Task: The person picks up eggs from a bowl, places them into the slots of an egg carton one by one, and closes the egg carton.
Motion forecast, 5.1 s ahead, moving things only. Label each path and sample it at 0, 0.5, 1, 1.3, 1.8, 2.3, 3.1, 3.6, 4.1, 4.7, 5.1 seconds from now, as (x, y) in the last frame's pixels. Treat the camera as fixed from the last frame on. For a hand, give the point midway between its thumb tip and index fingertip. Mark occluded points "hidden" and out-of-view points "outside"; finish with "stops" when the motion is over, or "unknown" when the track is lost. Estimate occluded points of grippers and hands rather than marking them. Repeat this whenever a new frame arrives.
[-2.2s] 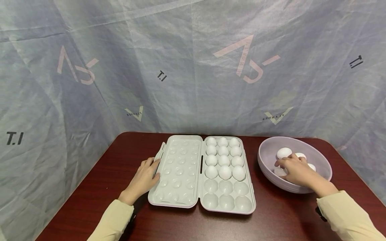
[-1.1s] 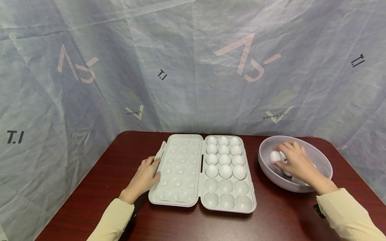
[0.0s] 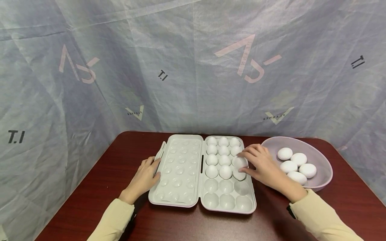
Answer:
white egg: (239, 163) (223, 176) (213, 182) (212, 184) stops
right hand: (239, 164) (221, 178) (212, 184) (210, 186) (210, 187) (211, 186) (252, 161) (276, 161) (284, 168) stops

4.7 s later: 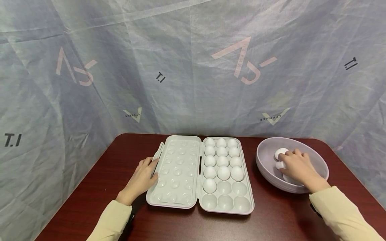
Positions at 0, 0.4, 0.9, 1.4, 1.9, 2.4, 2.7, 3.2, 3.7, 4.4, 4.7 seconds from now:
white egg: (282, 167) (282, 166) (281, 165) (280, 160) (273, 153) (256, 155) (244, 162) (230, 175) (224, 185) stops
right hand: (280, 166) (281, 166) (281, 166) (280, 161) (274, 156) (255, 154) (244, 162) (230, 176) (225, 185) stops

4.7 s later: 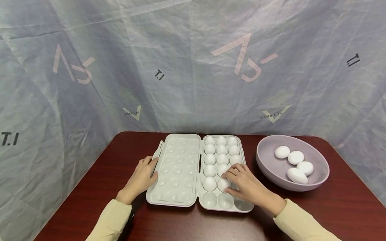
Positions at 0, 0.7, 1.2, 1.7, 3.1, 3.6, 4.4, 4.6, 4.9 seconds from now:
white egg: (297, 175) (297, 175) hidden hidden (293, 174) (291, 172) (288, 161) (281, 157) (269, 158)
right hand: (224, 186) (232, 177) (257, 163) (281, 165) (290, 176) (290, 173) (284, 161) (280, 159) (268, 160)

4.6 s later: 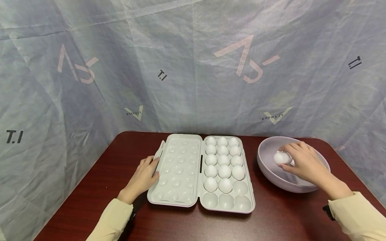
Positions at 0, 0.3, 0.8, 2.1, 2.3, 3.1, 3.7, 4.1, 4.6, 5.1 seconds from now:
white egg: (282, 158) (270, 159) (249, 171) (240, 186) stops
right hand: (281, 160) (269, 161) (249, 172) (239, 189) (239, 189) (243, 179) (266, 161) (278, 160) (283, 156) (283, 155)

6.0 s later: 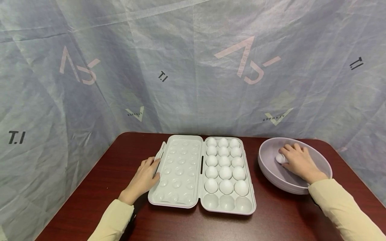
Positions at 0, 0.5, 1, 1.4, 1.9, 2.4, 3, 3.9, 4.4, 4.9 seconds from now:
white egg: (282, 158) (281, 157) (281, 154) (275, 151) (256, 156) (236, 171) (218, 188) (211, 200) stops
right hand: (282, 159) (281, 158) (281, 155) (275, 152) (256, 156) (235, 172) (217, 189) (211, 201) (211, 201) (212, 198)

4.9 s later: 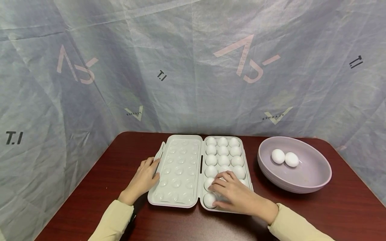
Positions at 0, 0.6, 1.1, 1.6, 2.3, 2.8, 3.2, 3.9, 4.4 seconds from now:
right hand: (212, 197) (239, 169) (267, 156) (279, 155) (278, 153) (277, 155) stops

